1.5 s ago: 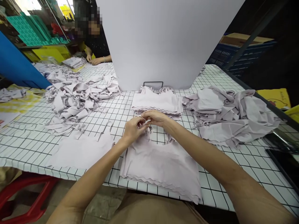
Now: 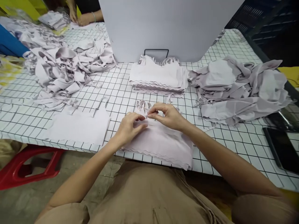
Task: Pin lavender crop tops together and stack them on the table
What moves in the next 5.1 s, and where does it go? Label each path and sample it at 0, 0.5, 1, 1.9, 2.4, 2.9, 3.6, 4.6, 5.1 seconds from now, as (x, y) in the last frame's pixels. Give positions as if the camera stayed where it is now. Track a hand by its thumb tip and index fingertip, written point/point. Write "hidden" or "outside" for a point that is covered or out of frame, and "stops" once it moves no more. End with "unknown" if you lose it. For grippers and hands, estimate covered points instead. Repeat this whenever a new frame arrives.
left hand: (147, 124)/(145, 120) (150, 127)/(147, 127) (148, 127)/(146, 129) (149, 126)/(147, 129) (149, 126)/(147, 129) (148, 125)/(147, 128) (144, 129)/(142, 128) (140, 140)/(141, 121) (164, 101)/(170, 104)
right hand: (147, 116)/(148, 117) (151, 121)/(150, 123) (149, 124)/(149, 127) (149, 124)/(148, 127) (149, 124)/(149, 127) (151, 124)/(151, 127) (140, 98)/(147, 103) (172, 155)/(177, 132) (174, 100)/(175, 103)

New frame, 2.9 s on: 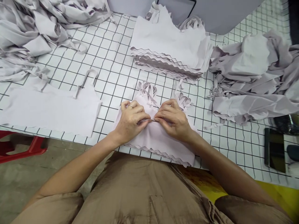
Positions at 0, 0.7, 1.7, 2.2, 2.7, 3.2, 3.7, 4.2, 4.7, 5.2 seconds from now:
lavender scalloped crop top: (156, 135) (160, 134) (158, 132) (153, 130) (160, 133) (166, 139) (172, 146) (161, 137) (156, 135) (155, 135)
left hand: (151, 117)/(149, 120) (146, 122)/(142, 120) (139, 134)/(143, 112) (174, 86)/(180, 91) (180, 91)/(176, 94) (179, 123)/(167, 120) (201, 133)/(186, 127) (170, 124)/(170, 119) (172, 125)/(171, 126) (172, 125)/(169, 127)
right hand: (156, 117)/(154, 120) (147, 78)/(154, 87) (174, 152)/(186, 128) (188, 86)/(187, 90) (192, 94)/(191, 98) (208, 103)/(205, 109) (191, 125)/(184, 123) (194, 120)/(193, 122) (179, 123)/(177, 126) (178, 123)/(178, 127)

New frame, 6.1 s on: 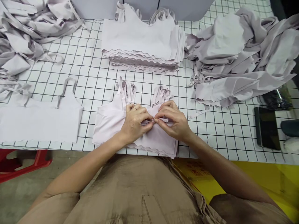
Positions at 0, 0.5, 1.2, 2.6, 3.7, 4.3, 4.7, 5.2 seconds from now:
lavender scalloped crop top: (235, 87) (235, 87) (235, 87) (252, 43) (173, 25) (144, 12) outside (141, 9)
left hand: (154, 120)/(151, 122) (156, 123)/(153, 124) (145, 123)/(148, 111) unknown
right hand: (156, 118)/(156, 122) (159, 117)/(161, 123) (170, 90)/(162, 86) unknown

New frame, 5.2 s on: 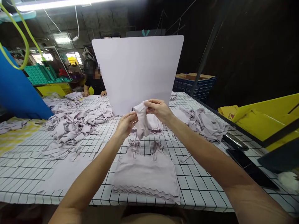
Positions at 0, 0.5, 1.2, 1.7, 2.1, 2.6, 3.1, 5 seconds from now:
lavender scalloped crop top: (141, 118) (135, 123) (140, 126) (141, 120) (144, 117) (138, 120) (127, 118) (144, 105)
left hand: (140, 114)/(138, 115) (139, 104)/(142, 107) (136, 121)/(134, 123) (131, 106)/(130, 110) (149, 102)/(148, 102) (134, 101)/(133, 105) (138, 106)/(137, 108) (123, 105)/(119, 100)
right hand: (144, 102)/(144, 105) (136, 128)/(134, 119) (149, 107)/(151, 114) (171, 108)/(175, 110) (141, 125)/(139, 123) (146, 108)/(141, 117) (167, 128)/(167, 122) (167, 103)/(171, 100)

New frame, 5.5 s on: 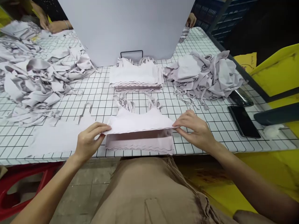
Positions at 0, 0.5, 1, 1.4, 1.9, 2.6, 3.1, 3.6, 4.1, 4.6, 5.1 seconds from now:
lavender scalloped crop top: (140, 122) (142, 134) (141, 132) (142, 134) (131, 129) (141, 137) (138, 139) (138, 139) (138, 134) (141, 134) (143, 135)
left hand: (105, 131)/(113, 130) (119, 141)/(128, 130) (111, 104)/(115, 100) (115, 99)/(114, 99) (108, 92)/(113, 95) (124, 113)/(132, 113) (120, 104)/(131, 106) (121, 104)/(132, 109) (123, 117)/(125, 118) (129, 121)/(128, 120) (132, 125)/(130, 126)
right hand: (174, 126)/(172, 130) (163, 153)/(163, 128) (147, 115)/(142, 108) (122, 93)/(121, 97) (111, 77)/(112, 74) (128, 124)/(128, 123) (125, 131)/(125, 129) (118, 132)/(123, 133) (124, 106)/(129, 108) (129, 115)/(127, 117) (130, 120)/(129, 123)

